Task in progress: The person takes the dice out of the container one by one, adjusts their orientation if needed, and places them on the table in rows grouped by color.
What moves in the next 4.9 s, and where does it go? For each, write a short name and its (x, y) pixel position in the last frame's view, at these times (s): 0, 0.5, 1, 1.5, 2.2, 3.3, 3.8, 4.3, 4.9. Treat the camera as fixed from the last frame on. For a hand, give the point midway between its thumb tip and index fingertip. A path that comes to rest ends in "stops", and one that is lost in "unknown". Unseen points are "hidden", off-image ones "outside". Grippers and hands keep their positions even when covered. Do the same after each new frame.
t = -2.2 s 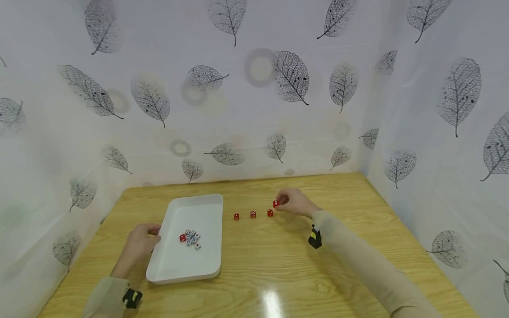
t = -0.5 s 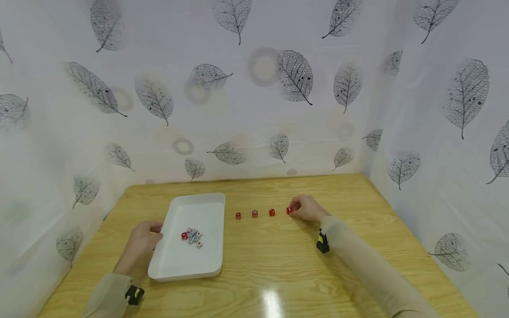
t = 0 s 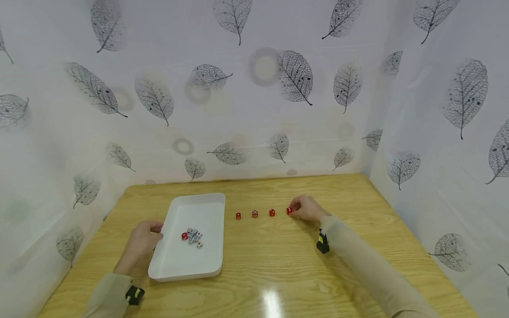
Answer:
right hand: (289, 213) (290, 213) (295, 212) (289, 219) (260, 220) (214, 215) (199, 223) (189, 229) (179, 232)

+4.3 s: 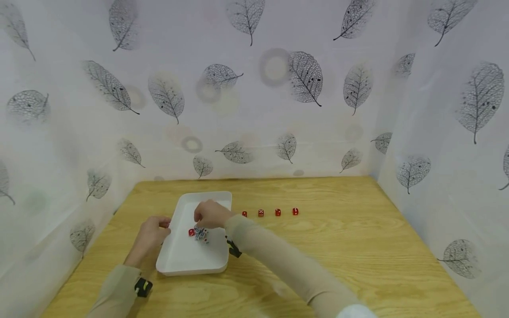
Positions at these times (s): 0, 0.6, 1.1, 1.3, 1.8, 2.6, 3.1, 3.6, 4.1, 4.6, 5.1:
red die: (192, 232) (192, 232) (191, 231) (190, 231) (190, 231) (191, 225) (194, 217) (209, 213) (225, 210) (257, 207) (283, 207)
right hand: (196, 226) (187, 228) (186, 232) (189, 234) (190, 237) (189, 229) (192, 221) (205, 219) (222, 214) (254, 210) (281, 210)

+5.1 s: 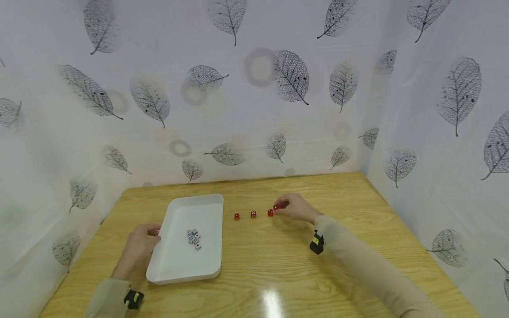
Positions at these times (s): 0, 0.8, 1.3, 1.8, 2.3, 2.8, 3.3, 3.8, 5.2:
red die: (275, 208) (300, 204) (305, 207) stops
right hand: (274, 210) (297, 208) (303, 210) (304, 210) (304, 211) (306, 208) (314, 214) (300, 220) (235, 231)

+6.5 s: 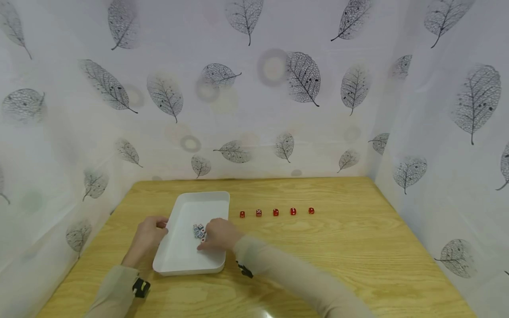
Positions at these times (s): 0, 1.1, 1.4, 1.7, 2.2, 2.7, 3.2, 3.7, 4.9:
small white die: hidden (205, 237) (206, 234) (205, 234) (228, 218) (242, 221) (237, 229) stops
right hand: (203, 247) (204, 243) (203, 241) (201, 237) (225, 220) (239, 224) (235, 233) (233, 233) (243, 226)

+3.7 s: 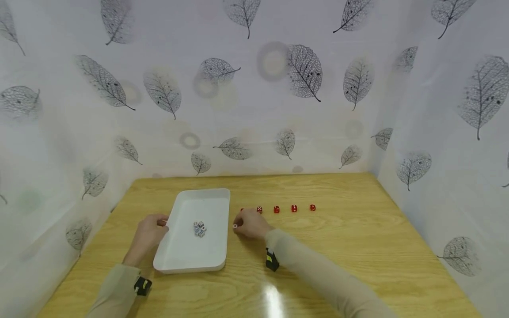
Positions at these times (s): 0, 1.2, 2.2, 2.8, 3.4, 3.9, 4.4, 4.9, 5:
small white die: (203, 228) (203, 228) (203, 228) (203, 228) (204, 228) (205, 229) (207, 225) (219, 213) (220, 213)
right hand: (233, 230) (243, 223) (221, 220) (205, 227) (203, 233) (203, 234) (205, 228) (216, 216) (219, 216)

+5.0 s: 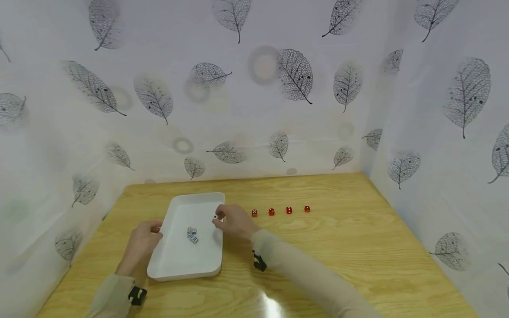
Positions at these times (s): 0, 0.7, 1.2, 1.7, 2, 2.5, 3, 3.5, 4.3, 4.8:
small white die: (215, 217) (237, 216) (247, 223) (246, 226) (247, 228) (247, 228) (247, 228) (247, 229) hidden hidden
right hand: (213, 220) (236, 220) (246, 226) (245, 230) (245, 233) (245, 233) (245, 232) (247, 233) (234, 221) (207, 230)

